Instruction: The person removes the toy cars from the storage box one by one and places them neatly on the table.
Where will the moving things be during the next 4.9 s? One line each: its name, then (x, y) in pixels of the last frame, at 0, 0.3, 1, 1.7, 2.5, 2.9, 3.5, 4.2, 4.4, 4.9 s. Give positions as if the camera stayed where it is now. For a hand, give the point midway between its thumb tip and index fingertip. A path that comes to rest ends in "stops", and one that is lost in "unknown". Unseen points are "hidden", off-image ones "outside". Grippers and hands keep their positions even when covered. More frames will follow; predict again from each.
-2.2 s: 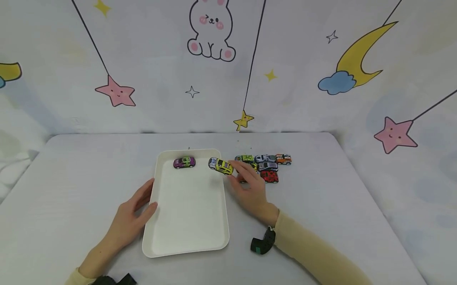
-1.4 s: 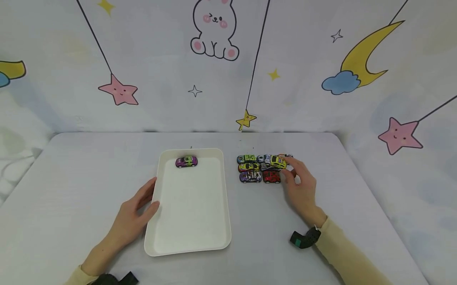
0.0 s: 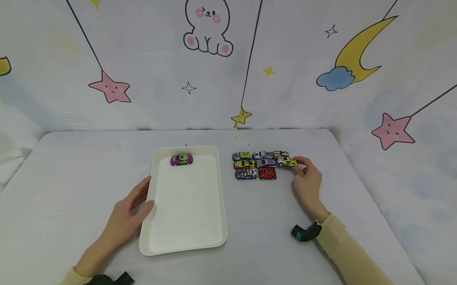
right hand: (298, 164) (298, 164) (298, 164) (295, 165) (296, 162) (272, 167) (212, 186) (189, 170) (186, 170) (186, 170)

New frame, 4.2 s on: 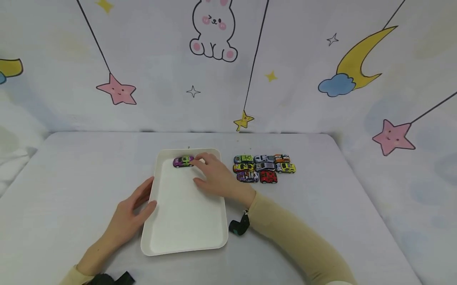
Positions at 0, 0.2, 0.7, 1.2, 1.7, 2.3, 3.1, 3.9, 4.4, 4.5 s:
purple and green toy car: (184, 162) (184, 162) (184, 162) (182, 162) (185, 164) (187, 168) (185, 173) (209, 166) (238, 174) (246, 172)
right hand: (192, 172) (189, 171) (188, 171) (187, 169) (189, 168) (191, 170) (192, 174) (216, 171) (246, 176) (254, 176)

